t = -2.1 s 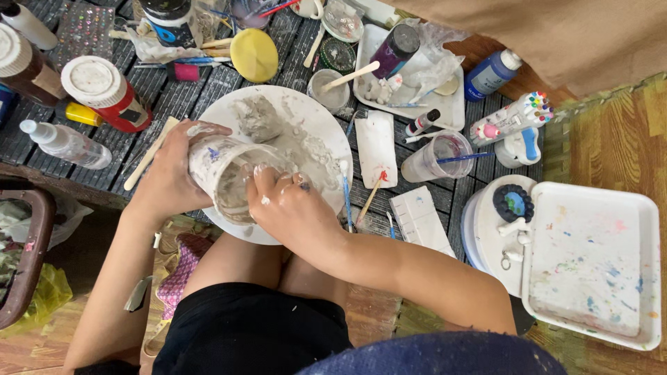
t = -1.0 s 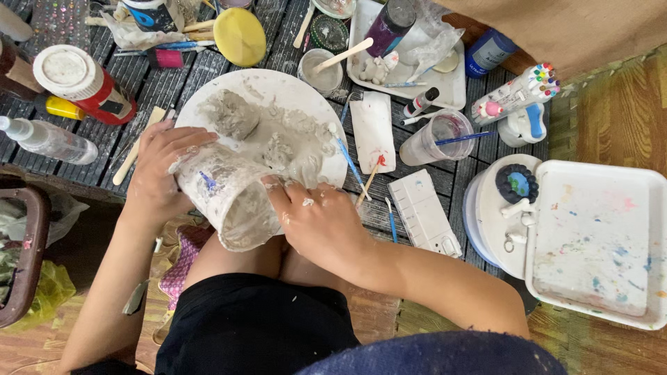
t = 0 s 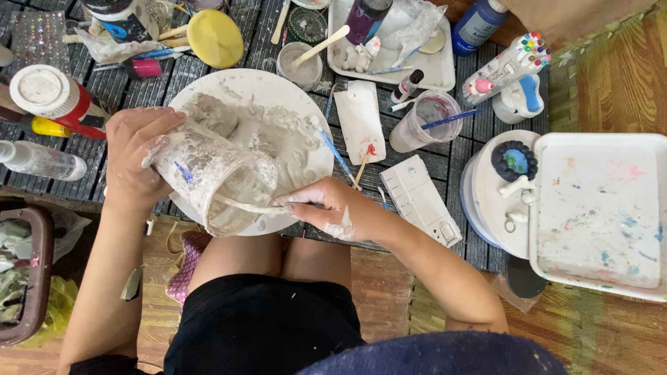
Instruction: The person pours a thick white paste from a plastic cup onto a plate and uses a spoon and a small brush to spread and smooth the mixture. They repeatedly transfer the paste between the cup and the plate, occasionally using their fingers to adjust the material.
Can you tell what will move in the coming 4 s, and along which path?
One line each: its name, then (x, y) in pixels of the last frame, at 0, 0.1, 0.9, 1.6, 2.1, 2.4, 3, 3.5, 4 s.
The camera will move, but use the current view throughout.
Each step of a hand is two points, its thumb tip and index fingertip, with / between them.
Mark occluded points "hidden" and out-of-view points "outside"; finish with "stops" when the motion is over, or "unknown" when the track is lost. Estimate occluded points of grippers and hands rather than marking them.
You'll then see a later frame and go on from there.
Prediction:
paste-smeared clear plastic cup: (214, 175) (211, 173) (178, 166) (95, 171) (88, 171) (93, 172) (96, 173) (104, 182) (149, 207)
long white plastic spoon: (250, 206) (251, 207) (270, 206) (297, 174) (295, 175) (289, 175) (286, 178) (296, 172) (327, 176)
left hand: (197, 148)/(173, 132) (192, 146)/(169, 127) (159, 149)/(131, 119) (159, 188)/(128, 178) (149, 198)/(90, 179) (153, 200)/(89, 173) (149, 201)/(112, 180) (148, 203)/(87, 177) (148, 213)/(69, 186)
right hand: (291, 212)/(274, 204) (299, 210)/(284, 204) (321, 206)/(304, 206) (327, 215)/(320, 198) (326, 216)/(323, 198) (324, 219)/(321, 201) (323, 220)/(317, 201) (332, 215)/(325, 198) (346, 211)/(341, 195)

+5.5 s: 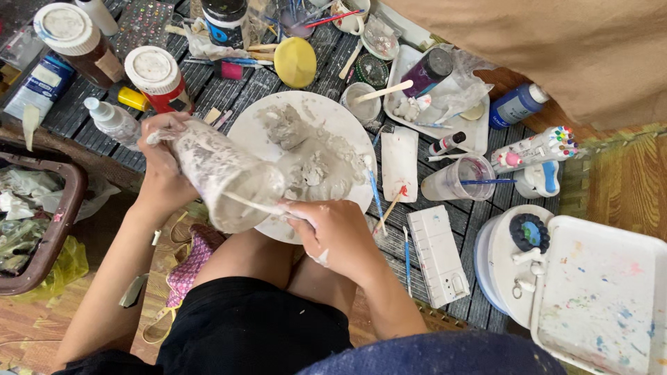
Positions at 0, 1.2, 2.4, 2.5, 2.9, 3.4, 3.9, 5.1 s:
paste-smeared clear plastic cup: (224, 174) (199, 156) (202, 169) (203, 169) (207, 169) (210, 180) (207, 177) (212, 198)
long white plastic spoon: (255, 205) (215, 166) hidden hidden (230, 176) (240, 190) (231, 196) (318, 206)
left hand: (227, 162)/(169, 125) (192, 130)/(144, 127) (197, 131)/(147, 136) (186, 132)/(153, 132) (192, 131)/(153, 141) (202, 140)/(166, 155) (184, 135)/(156, 147) (205, 198)/(182, 162)
right hand: (291, 218)/(278, 203) (235, 186)/(251, 186) (255, 195)/(241, 169) (256, 195)/(242, 166) (256, 196)/(248, 178) (262, 208)/(253, 190) (257, 205)/(247, 196) (358, 228)/(351, 215)

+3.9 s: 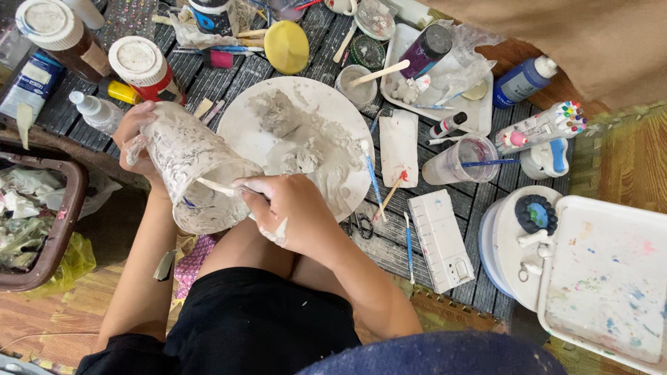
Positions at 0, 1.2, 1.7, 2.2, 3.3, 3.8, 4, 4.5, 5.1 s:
paste-smeared clear plastic cup: (198, 169) (203, 190) (217, 179) (213, 177) (216, 172) stops
long white plastic spoon: (219, 187) (313, 194) (294, 205) (231, 182) hidden hidden hidden hidden hidden
left hand: (171, 125)/(141, 139) (196, 190)/(168, 154) (198, 200)/(176, 126) (200, 176)/(184, 117) (205, 174)/(192, 112) stops
right hand: (246, 196)/(237, 187) (355, 216)/(348, 203) (319, 209)/(310, 204) (247, 194)/(219, 187) (254, 187)/(230, 171) (257, 186)/(234, 169) (257, 187)/(233, 167) (261, 185)/(235, 176) (260, 187)/(242, 162)

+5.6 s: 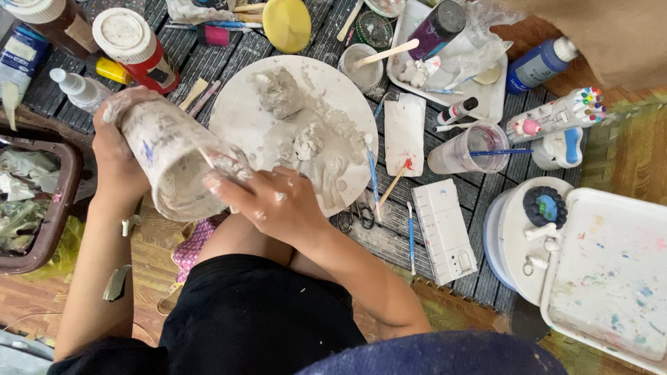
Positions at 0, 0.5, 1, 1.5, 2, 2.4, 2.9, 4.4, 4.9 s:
paste-smeared clear plastic cup: (177, 156) (175, 155) (183, 147) (129, 134) (147, 142) (139, 106) (147, 114) (151, 86) (151, 86)
long white plastic spoon: (208, 160) (207, 157) (274, 156) (297, 172) (354, 175) (365, 176) (369, 175) (238, 158) (273, 164)
small blue-handled brush: (373, 177) (373, 177) hidden hidden hidden hidden hidden (376, 178) (321, 188)
left hand: (190, 138)/(129, 101) (190, 132)/(118, 106) (171, 128)/(124, 131) (172, 147)/(93, 131) (212, 170)/(180, 151) (202, 144)/(153, 119) (204, 154)/(149, 127) (236, 183)/(256, 189) (266, 192)/(268, 208)
right hand: (231, 185)/(210, 175) (235, 180)/(215, 164) (262, 156)/(250, 152) (348, 187)/(337, 177) (394, 203)/(385, 194) (414, 212)/(399, 197) (415, 211)/(402, 197) (373, 198)/(383, 190) (336, 212)/(338, 200)

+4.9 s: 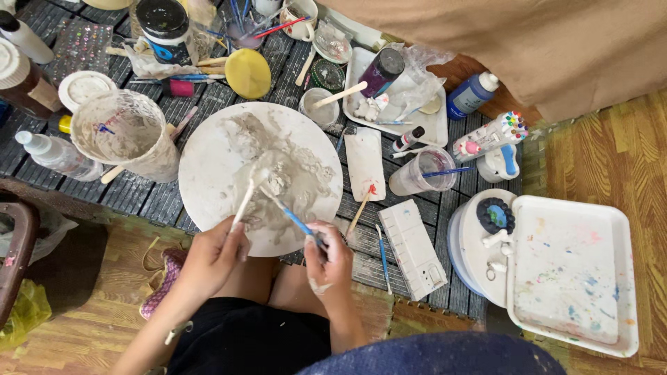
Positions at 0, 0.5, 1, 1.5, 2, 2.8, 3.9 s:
long white plastic spoon: (246, 200) (248, 206) (252, 201) (224, 204) (246, 203) (248, 210) (206, 197)
small blue-handled brush: (294, 218) (286, 214) (296, 207) (308, 196) (295, 209) (283, 215) (300, 205)
left hand: (241, 227)/(243, 243) (243, 236)/(244, 215) (240, 242)/(244, 208) (223, 236)/(234, 222) (237, 239)/(249, 224) (243, 242)/(250, 235) (205, 222)/(217, 206)
right hand: (309, 240)/(311, 228) (298, 234)/(298, 224) (305, 225)/(306, 214) (317, 221)/(316, 210) (303, 226)/(306, 214) (294, 234)/(296, 222) (315, 223)/(315, 217)

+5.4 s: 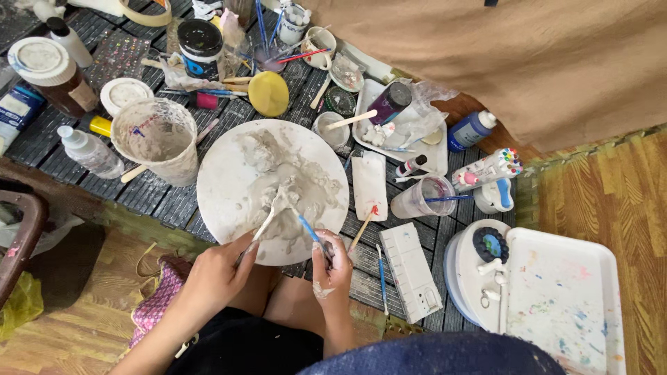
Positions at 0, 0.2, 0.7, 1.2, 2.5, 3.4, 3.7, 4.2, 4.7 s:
long white plastic spoon: (265, 224) (265, 220) (251, 210) (257, 209) (277, 223) (268, 213) (285, 243) (268, 216) (265, 218)
small blue-handled brush: (308, 228) (325, 228) (298, 236) (295, 234) (319, 230) (309, 237) (308, 238) (324, 241) (307, 240)
left hand: (253, 250)/(256, 234) (246, 249)/(248, 234) (238, 237)/(235, 225) (244, 238)/(244, 243) (262, 250)/(262, 237) (247, 251)/(250, 235) (265, 264)/(266, 248) (248, 246)/(247, 235) (251, 251)/(249, 239)
right hand: (315, 246)/(316, 234) (328, 248)/(331, 235) (308, 256)/(309, 243) (303, 256)/(304, 244) (323, 254)/(328, 244) (318, 257)/(320, 245) (319, 255)/(320, 243) (332, 259)/(334, 248) (319, 259)/(321, 247)

